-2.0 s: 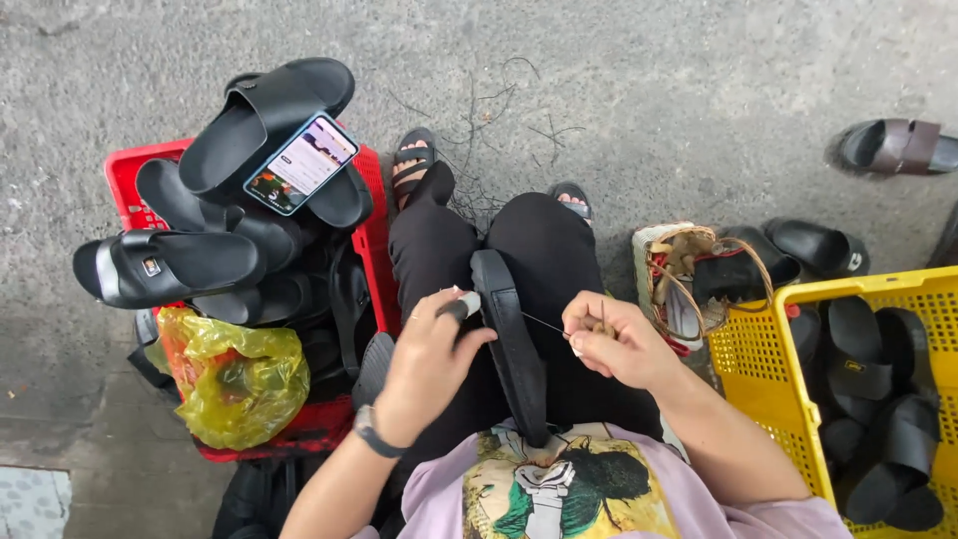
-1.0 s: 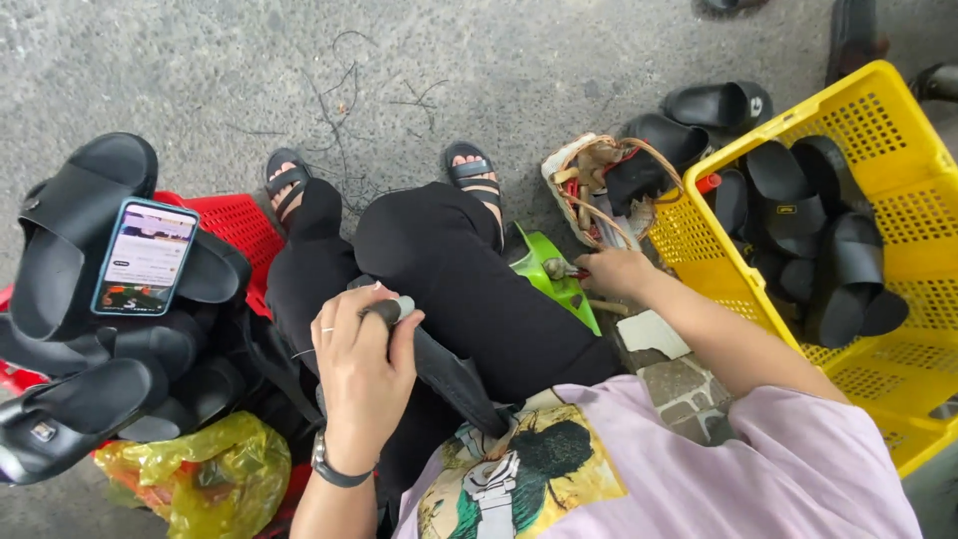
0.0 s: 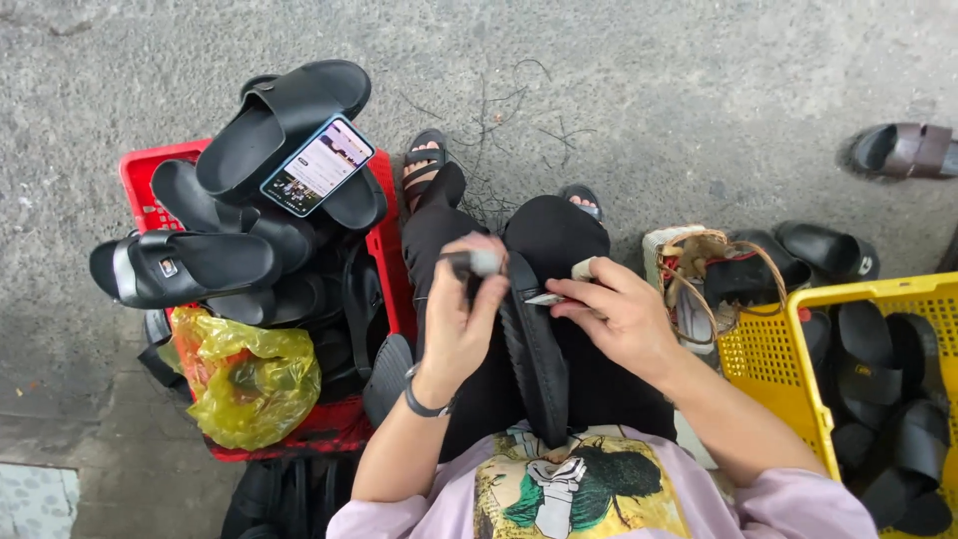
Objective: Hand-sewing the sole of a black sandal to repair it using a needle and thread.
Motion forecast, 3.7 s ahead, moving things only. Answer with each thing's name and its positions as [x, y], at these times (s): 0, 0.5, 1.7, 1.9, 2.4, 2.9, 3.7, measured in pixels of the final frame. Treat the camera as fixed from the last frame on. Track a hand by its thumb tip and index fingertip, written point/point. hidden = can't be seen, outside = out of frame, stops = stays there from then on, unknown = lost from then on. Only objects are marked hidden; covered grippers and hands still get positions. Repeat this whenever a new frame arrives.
black slide sandal with ridged sole: [536, 352] [532, 371] [533, 364] [538, 322] [537, 312] [523, 312] [529, 316]
wooden-handled sewing awl: hidden hidden hidden hidden [588, 360] [573, 427] [559, 440]
red-handled thread snips: [551, 299] [515, 333] [672, 346] [673, 345] [676, 342] stops
left hand: [504, 284]/[501, 257] [503, 328]/[477, 338] [568, 445]/[542, 402] [547, 448]/[565, 456] [550, 466]/[512, 365] [560, 438]/[520, 359] [541, 452]/[521, 417]
right hand: [550, 310]/[549, 287] [537, 294]/[529, 287] [692, 311]/[693, 282] [593, 325]/[577, 294] [577, 337]/[578, 301] [607, 414]/[558, 395] [596, 423]/[581, 396]

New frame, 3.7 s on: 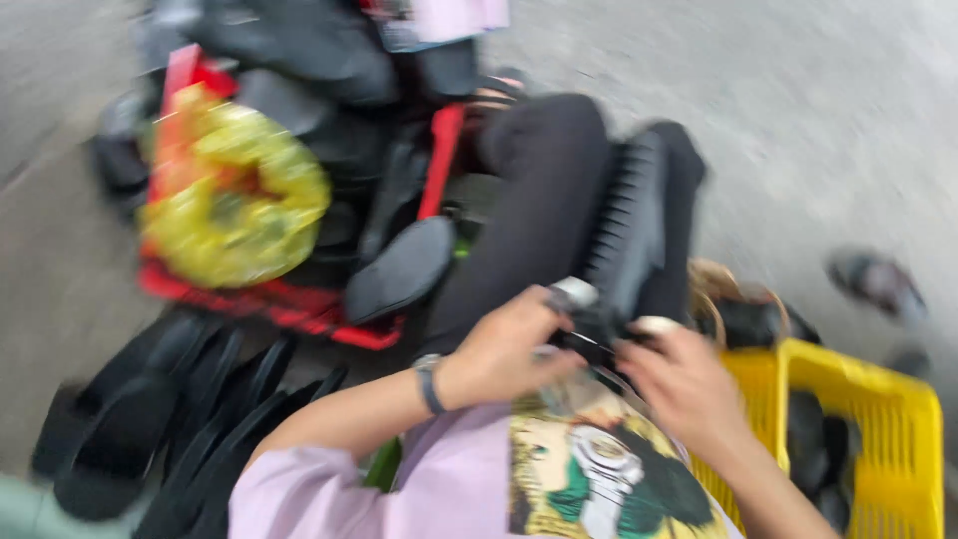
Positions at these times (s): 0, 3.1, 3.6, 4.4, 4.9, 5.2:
black slide sandal with ridged sole: [621, 240] [655, 248] stops
wooden-handled sewing awl: [629, 350] [748, 388] [748, 388] [748, 388] [748, 388] [631, 356]
black sewing thread: hidden [698, 306] [681, 304] [615, 266] [599, 254] [557, 303]
left hand: [582, 368]/[575, 329] outside unknown
right hand: [621, 370]/[621, 338] outside/[908, 458] [874, 412]/[849, 409] [782, 415]/[783, 419] [732, 413]/[734, 400] [607, 369]/[612, 345]

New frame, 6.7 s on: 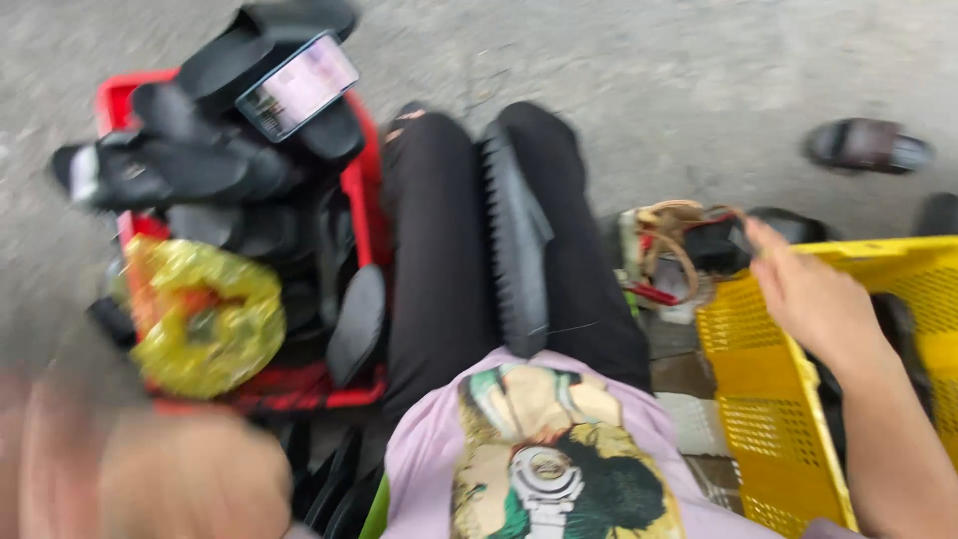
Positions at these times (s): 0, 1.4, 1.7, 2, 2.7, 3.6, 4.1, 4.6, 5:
wooden-handled sewing awl: hidden hidden [552, 329] [553, 330] [555, 331] [593, 342] [597, 347] stops
black sewing thread: [569, 328] [460, 284] [465, 300] [404, 314] hidden [439, 327] [576, 305] [546, 335] [521, 360]
left hand: [269, 317]/[259, 298] [546, 354]/[521, 297] [499, 343]/[489, 336] [499, 342]/[483, 312] [514, 355]/[526, 334] [557, 363]/[540, 359] [563, 365]/[527, 343] [516, 341]/[516, 348] [488, 207]/[514, 227]
right hand: [765, 276]/[761, 240] [573, 354]/[543, 330] [572, 350]/[551, 325] [585, 356]/[550, 318] [564, 344]/[555, 322] [582, 358]/[570, 338] [608, 391]/[603, 381] [600, 370]/[579, 313] [584, 359]/[566, 347]

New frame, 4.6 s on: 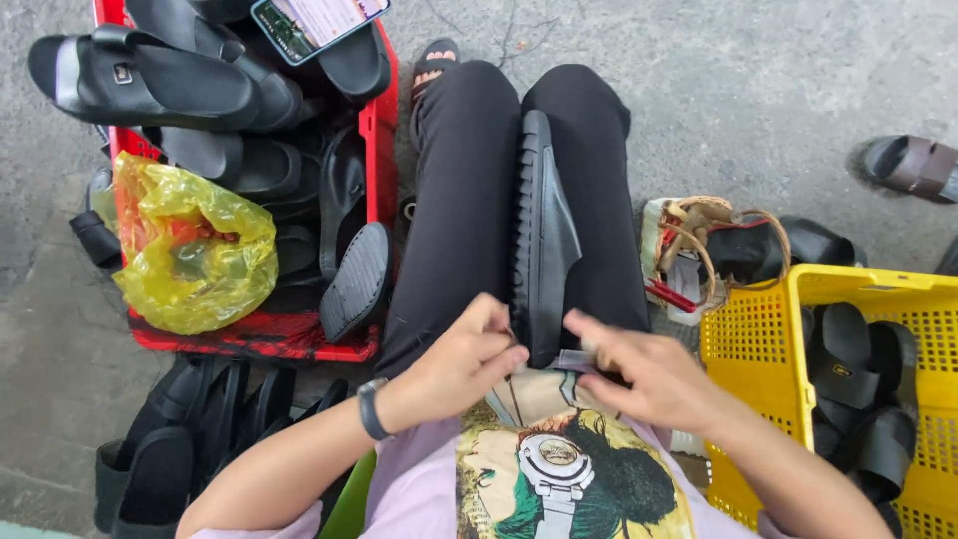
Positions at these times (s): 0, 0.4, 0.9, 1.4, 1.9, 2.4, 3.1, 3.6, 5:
wooden-handled sewing awl: [599, 368] [602, 382] [602, 353] [568, 345] [565, 343] [563, 341] [598, 361] [591, 381] hidden
black sewing thread: [553, 363] [522, 389] [520, 397] [511, 400] [514, 396] [516, 386] [434, 333] [512, 394] [516, 392]
left hand: [515, 357]/[513, 363] [505, 207]/[531, 233] [501, 348]/[513, 314] [479, 339]/[456, 299] [539, 355]/[510, 314] [522, 352]/[519, 334] [531, 388]/[529, 383] [523, 353]/[522, 368] [531, 367]/[529, 357]
right hand: [594, 384]/[580, 322] [584, 380]/[566, 366] [601, 374]/[565, 338] [561, 362]/[543, 334] [586, 354]/[543, 326] [565, 352]/[557, 325] [665, 369]/[645, 358] [595, 394]/[581, 349] [567, 345]/[561, 318]

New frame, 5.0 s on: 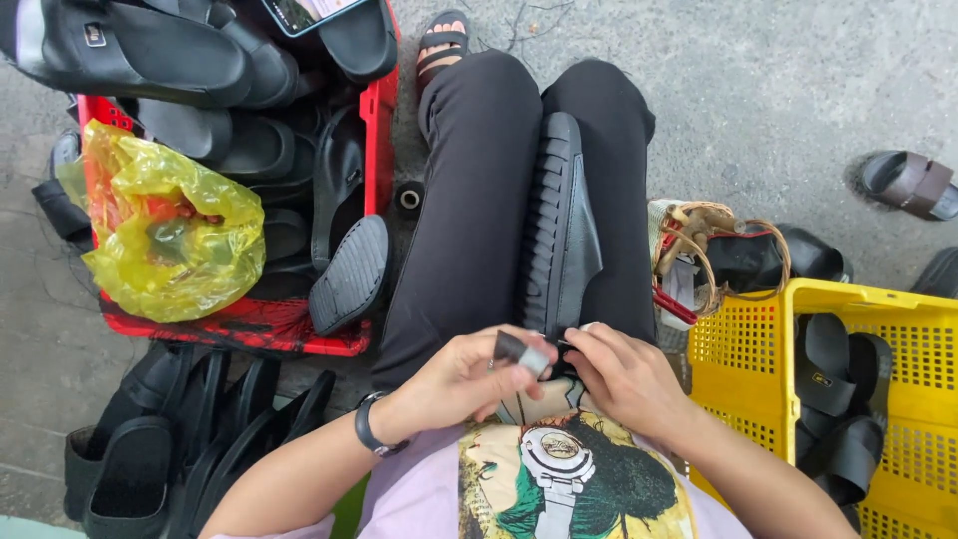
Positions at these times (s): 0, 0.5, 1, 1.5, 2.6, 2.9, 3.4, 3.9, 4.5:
wooden-handled sewing awl: hidden [606, 365] hidden hidden [594, 345] [585, 345] [569, 345] [601, 345] [590, 345]
black sewing thread: [521, 404] [428, 335] [438, 329] [596, 338] [514, 405] stops
left hand: [537, 380]/[534, 368] [546, 376]/[556, 363] [552, 390]/[539, 381] [527, 371]/[502, 350] [525, 361]/[525, 299] [549, 366]/[520, 317] [525, 371]/[522, 328] [521, 355]/[515, 341] [526, 349]/[514, 323]
right hand: [570, 354]/[566, 328] [622, 384]/[596, 362] [700, 363]/[692, 345] [804, 341]/[800, 346] [597, 369]/[560, 331] [570, 354]/[553, 330] [573, 368]/[568, 340] [607, 362]/[568, 333] [585, 364]/[557, 327]

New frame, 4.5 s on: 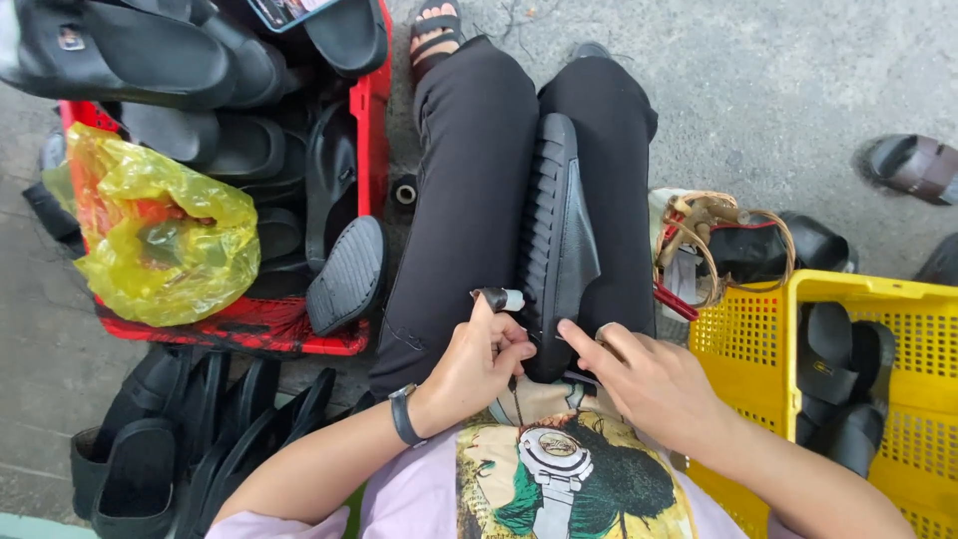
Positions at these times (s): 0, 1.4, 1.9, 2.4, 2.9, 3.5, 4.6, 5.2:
wooden-handled sewing awl: [596, 340] hidden [624, 382] [616, 348] [596, 344] [573, 339] hidden [635, 385]
black sewing thread: [516, 401] hidden [520, 401] [521, 412] [521, 412] [518, 393] [624, 342] [523, 396]
left hand: [529, 344]/[517, 318] [546, 379]/[521, 352] [530, 251]/[531, 280] [532, 320]/[520, 275] [555, 359]/[528, 304] [547, 361]/[513, 335] [550, 382]/[546, 373] [540, 315]/[546, 336]

